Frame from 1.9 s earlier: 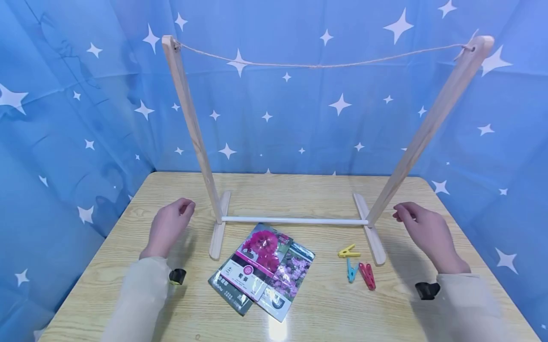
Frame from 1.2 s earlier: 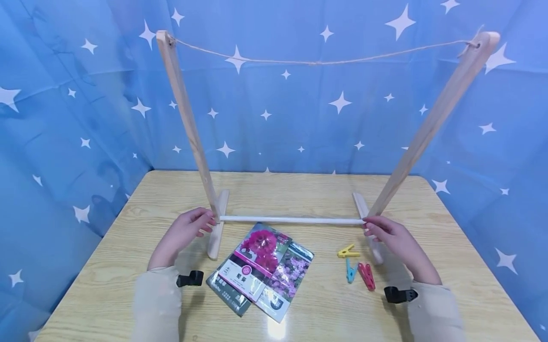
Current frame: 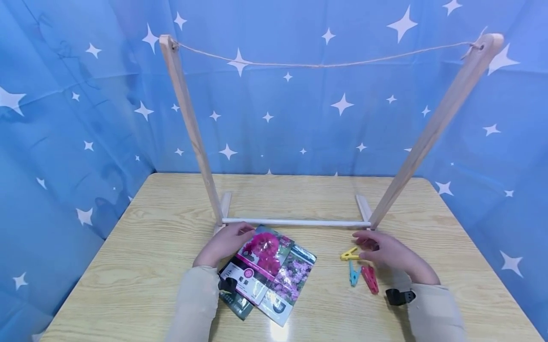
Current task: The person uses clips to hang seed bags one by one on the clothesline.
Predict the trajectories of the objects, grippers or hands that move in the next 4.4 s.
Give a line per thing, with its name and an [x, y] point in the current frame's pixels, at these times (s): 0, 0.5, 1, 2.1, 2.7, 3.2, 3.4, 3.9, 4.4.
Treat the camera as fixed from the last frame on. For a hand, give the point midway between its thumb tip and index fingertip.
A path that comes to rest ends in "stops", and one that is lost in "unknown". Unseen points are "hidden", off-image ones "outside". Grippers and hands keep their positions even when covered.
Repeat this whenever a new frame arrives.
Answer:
left hand: [263, 232] [265, 230] [266, 232] [272, 238] [270, 237] [270, 234] [275, 235] [274, 237] [267, 234]

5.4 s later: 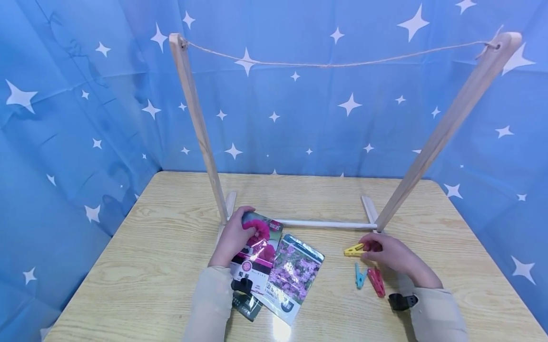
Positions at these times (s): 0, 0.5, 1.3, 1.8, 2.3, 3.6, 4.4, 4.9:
magenta flower seed bag: [255, 254] [255, 252] [272, 255] [276, 258] [277, 258] [282, 249] [285, 243] [288, 236]
yellow clip: [355, 251] [354, 250] [355, 251] [354, 251] [356, 250] [361, 244] [364, 238] [364, 239]
left hand: [261, 218] [253, 216] [261, 221] [263, 226] [269, 228] [265, 222] [265, 225] [264, 228]
right hand: [368, 250] [368, 250] [369, 250] [367, 249] [369, 246] [376, 242] stops

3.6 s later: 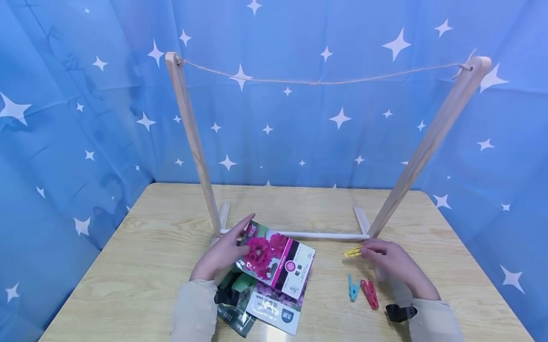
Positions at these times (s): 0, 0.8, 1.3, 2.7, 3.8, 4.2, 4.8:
magenta flower seed bag: [275, 259] [278, 253] [281, 246] [275, 227] [275, 224] [274, 215] [278, 206]
yellow clip: [354, 253] [356, 247] [356, 248] [353, 236] [354, 216] [359, 205] [354, 194]
left hand: [258, 232] [258, 235] [257, 238] [252, 228] [248, 223] [246, 218] [249, 210]
right hand: [368, 251] [370, 249] [369, 250] [367, 237] [365, 221] [372, 210] [368, 198]

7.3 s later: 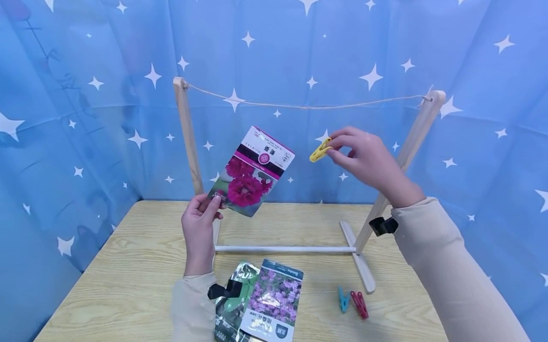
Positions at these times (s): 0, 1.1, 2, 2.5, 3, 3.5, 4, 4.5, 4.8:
magenta flower seed bag: [253, 171] [241, 158] [238, 152] [236, 148] stops
yellow clip: [322, 150] [301, 125] [284, 113] [279, 102] [266, 92] [257, 94] [249, 94] [249, 85] [247, 86]
left hand: [223, 196] [219, 193] [218, 186] [217, 186] stops
right hand: [334, 153] [314, 127] [298, 112] [292, 100] [279, 88] [272, 87] [265, 86] [264, 79] [263, 77]

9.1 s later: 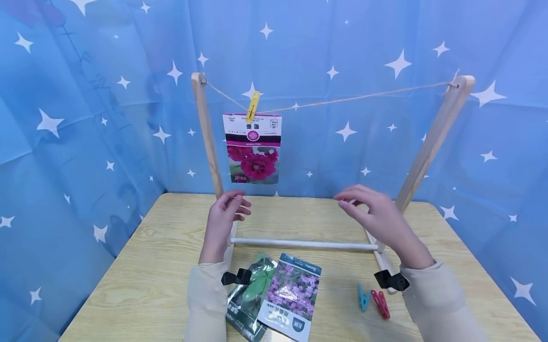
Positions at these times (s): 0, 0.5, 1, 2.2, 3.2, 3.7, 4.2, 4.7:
left hand: [249, 195] [270, 208] [281, 222] [291, 241] [286, 251] [286, 253] [292, 260] [289, 263]
right hand: [345, 203] [351, 216] [363, 236] [364, 252] [363, 279] [362, 283] [360, 285] [360, 287]

